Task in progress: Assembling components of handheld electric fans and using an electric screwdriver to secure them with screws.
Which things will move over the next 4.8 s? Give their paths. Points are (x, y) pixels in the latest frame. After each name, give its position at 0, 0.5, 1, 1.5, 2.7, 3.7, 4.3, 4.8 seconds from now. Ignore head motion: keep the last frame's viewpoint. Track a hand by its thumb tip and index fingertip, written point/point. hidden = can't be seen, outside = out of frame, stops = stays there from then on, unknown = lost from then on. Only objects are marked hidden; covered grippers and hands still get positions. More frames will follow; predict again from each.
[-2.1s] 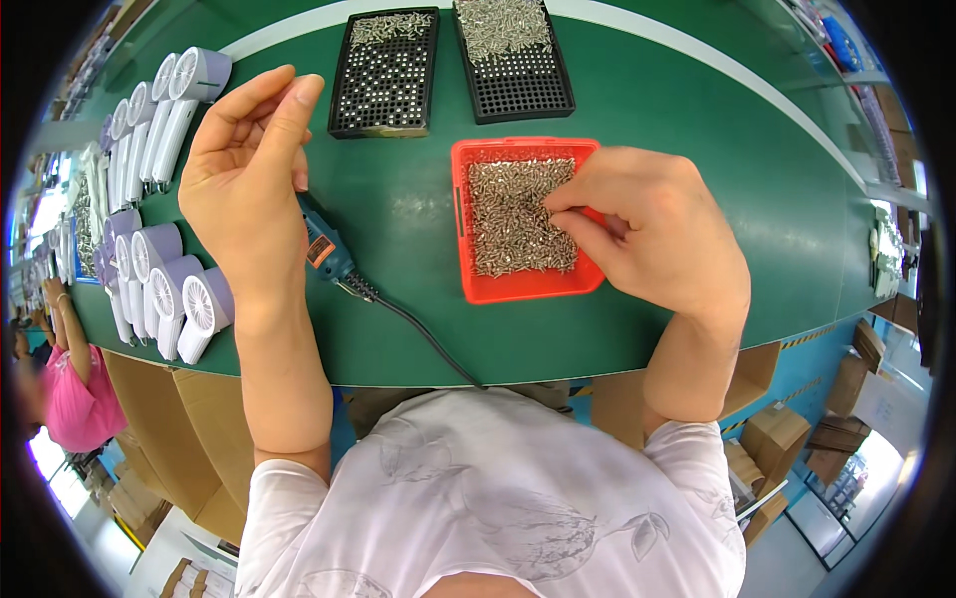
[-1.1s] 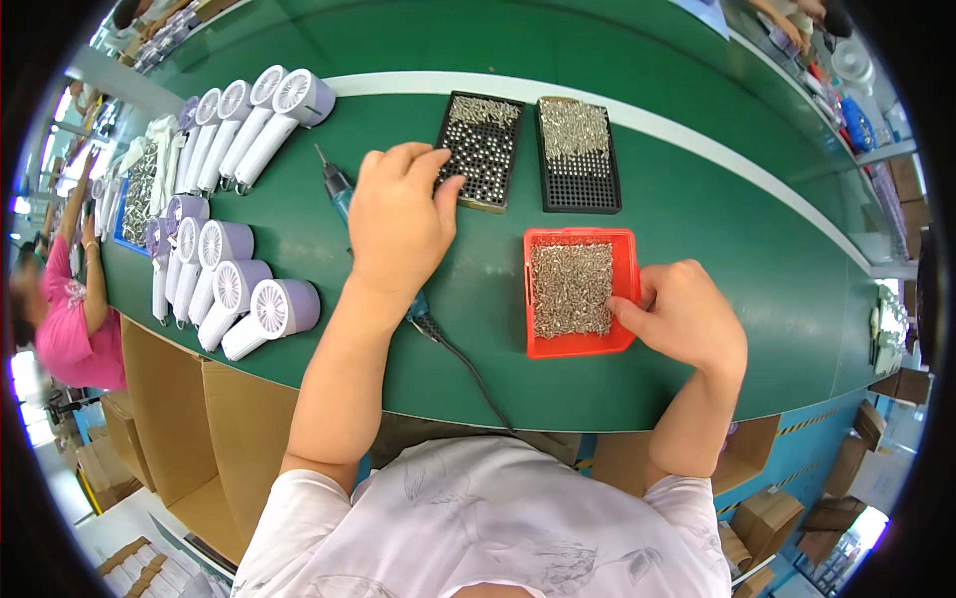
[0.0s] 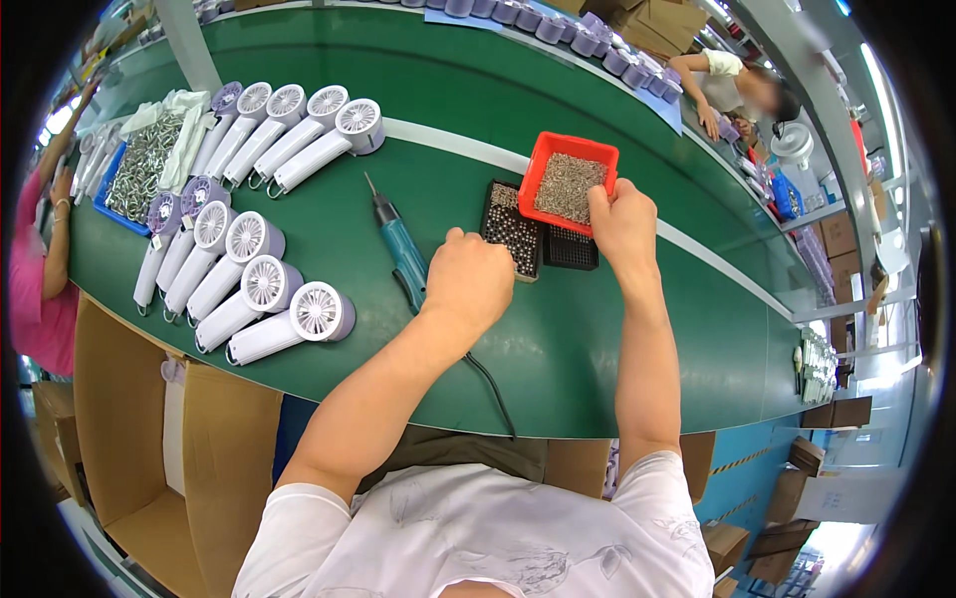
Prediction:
red plastic screw bin: (568, 184) (565, 181) (561, 178) (558, 177) (558, 171) (630, 204) (662, 269) (665, 275)
black perforated screw tray: (511, 230) (511, 231) (511, 231) (511, 230) (511, 230) (513, 230) (500, 231) (490, 226)
left hand: (503, 273)/(482, 275) (509, 278)/(484, 279) (516, 282)/(486, 278) (514, 281)/(484, 277) (517, 281)/(484, 278) (503, 263)/(474, 225) (519, 247)/(526, 183) (517, 218)/(518, 181)
right hand: (597, 184)/(604, 200) (592, 181)/(601, 192) (587, 178)/(598, 188) (584, 179)/(597, 188) (582, 173)/(594, 183) (655, 209)/(647, 226) (675, 271)/(670, 288) (672, 281)/(669, 297)

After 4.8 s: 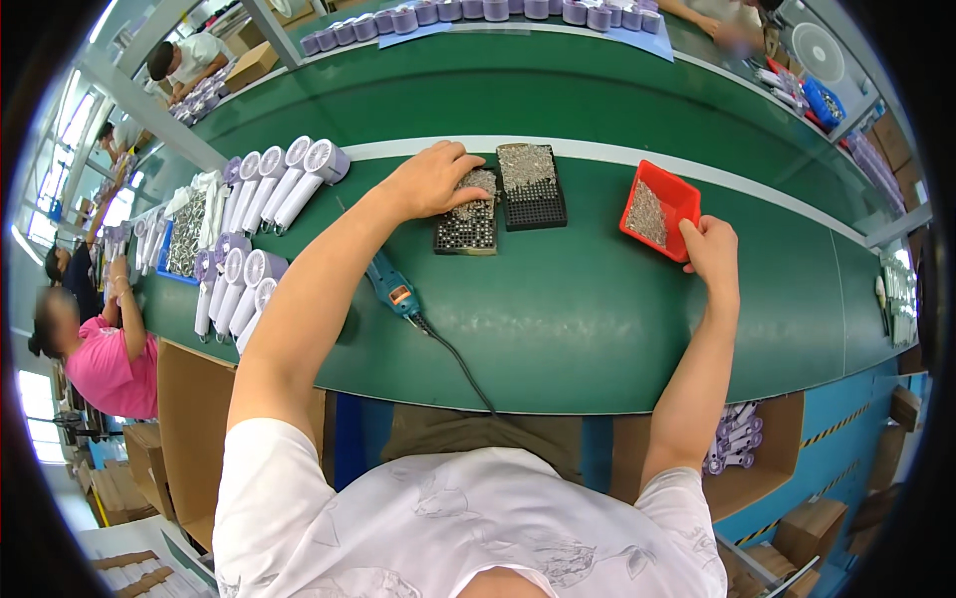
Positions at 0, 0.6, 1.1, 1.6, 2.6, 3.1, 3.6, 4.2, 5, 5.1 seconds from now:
black perforated screw tray: (468, 211) (474, 212) (465, 213) (450, 216) (453, 217) (449, 215) stops
black perforated screw tray: (530, 185) (530, 185) (529, 179) (523, 196) (539, 195) (539, 195) (539, 195) (539, 195) (537, 154) (540, 153)
left hand: (484, 196)/(480, 161) (486, 214)/(482, 157) (456, 255)/(479, 152) (460, 229)/(465, 160) (472, 219)/(480, 188) (452, 225)/(456, 196) (540, 368)/(538, 341) (535, 346)/(514, 327) stops
right hand: (687, 219)/(691, 239) (671, 191)/(680, 198) (546, 220)/(552, 214) (510, 203)/(498, 178) (516, 193)/(511, 181) (509, 192)/(508, 184) (512, 196)/(514, 185) (487, 173)/(481, 167) (545, 181)/(537, 179) (541, 187)/(533, 180)

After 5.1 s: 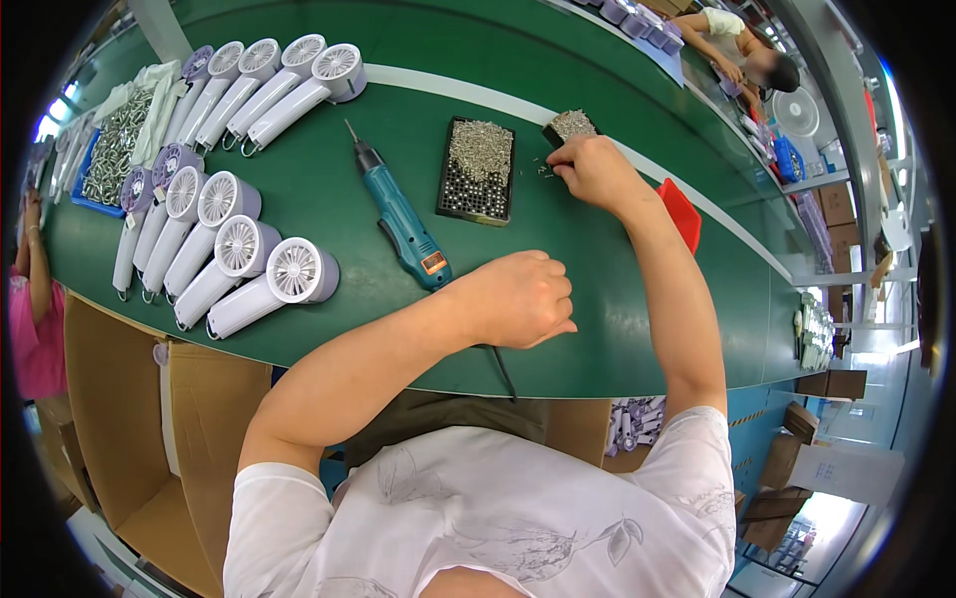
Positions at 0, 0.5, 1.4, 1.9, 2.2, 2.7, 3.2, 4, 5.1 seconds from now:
right hand: (562, 168)/(554, 159) (544, 171)/(540, 154) (541, 180)/(544, 171) (518, 149)/(527, 143) (508, 149)/(510, 145) (523, 173)/(531, 166) (530, 175)/(531, 173) (526, 180)/(540, 178) (518, 145)/(521, 145)

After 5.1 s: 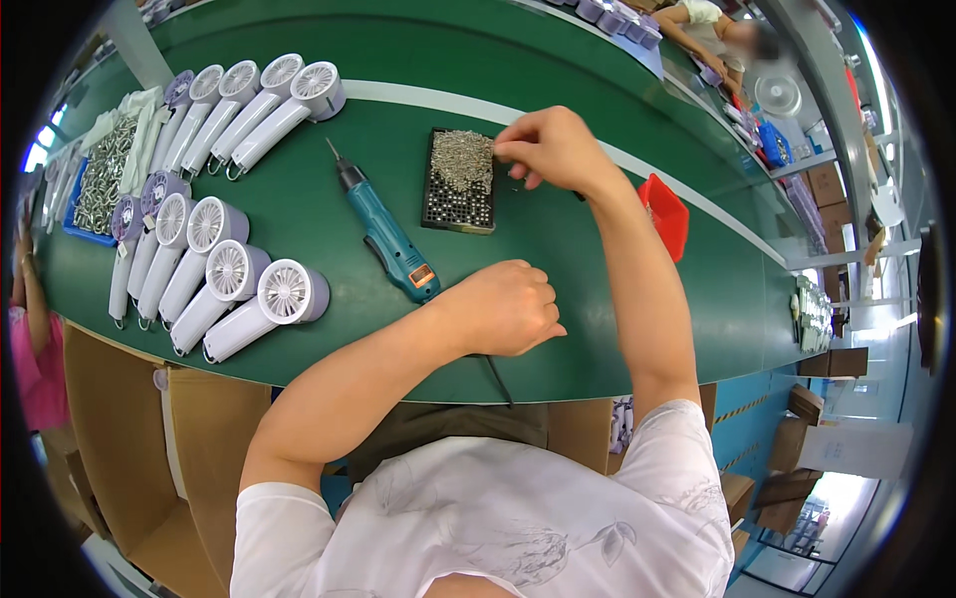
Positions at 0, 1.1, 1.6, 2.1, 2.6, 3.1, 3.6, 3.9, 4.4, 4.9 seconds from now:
right hand: (500, 151)/(504, 151) (520, 188)/(526, 188) (516, 159)/(523, 160) (512, 171)/(523, 179) (481, 207)/(496, 176) (488, 200)/(493, 173) (477, 198)/(488, 172) (471, 182)/(488, 164) (492, 196)/(499, 172) (473, 185)/(489, 162)

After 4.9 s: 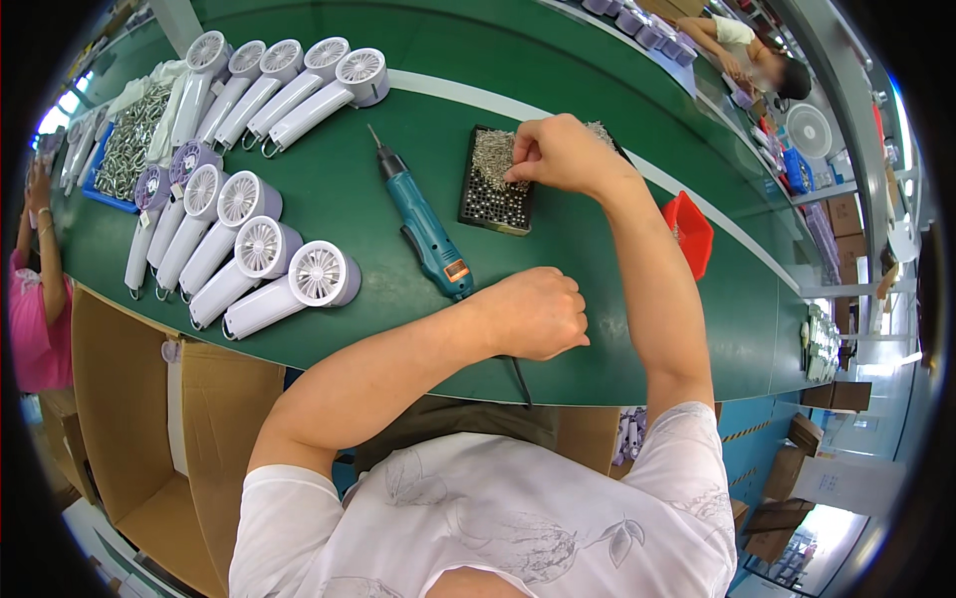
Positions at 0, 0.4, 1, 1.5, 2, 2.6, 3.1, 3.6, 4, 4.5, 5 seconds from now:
red plastic screw bin: (689, 235) (689, 235) (689, 235) (689, 235) (681, 237) (717, 299) (855, 307) (897, 192) (885, 176) (883, 177) hidden
left hand: (577, 344)/(552, 330) (575, 344)/(551, 330) (576, 345)/(552, 330) (570, 344)/(546, 332) (566, 350)/(546, 336) (587, 389)/(602, 354) (602, 395)/(632, 351) (595, 389)/(618, 355) (597, 395)/(621, 363) (599, 400)/(623, 366) (619, 400)/(641, 354)
right hand: (508, 186)/(525, 165) (504, 175)/(519, 162) (495, 215)/(502, 208) (539, 178)/(542, 170) (681, 254)/(673, 266) (709, 302)/(688, 313) (854, 315)/(837, 321) (906, 210)/(898, 210) (892, 193)/(886, 199) (894, 192)/(884, 199) (857, 227)/(852, 221)

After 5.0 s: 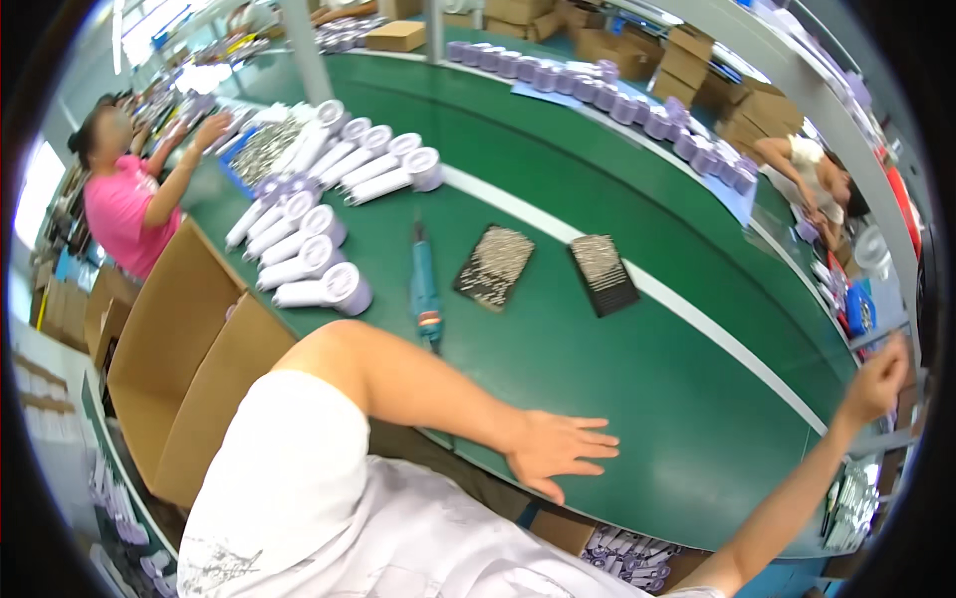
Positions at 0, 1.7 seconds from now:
teal electric screwdriver: (424, 287) (546, 309)
left hand: (555, 499)/(597, 464) (354, 405)/(351, 399)
right hand: (883, 330)/(879, 326) (532, 283)/(553, 269)

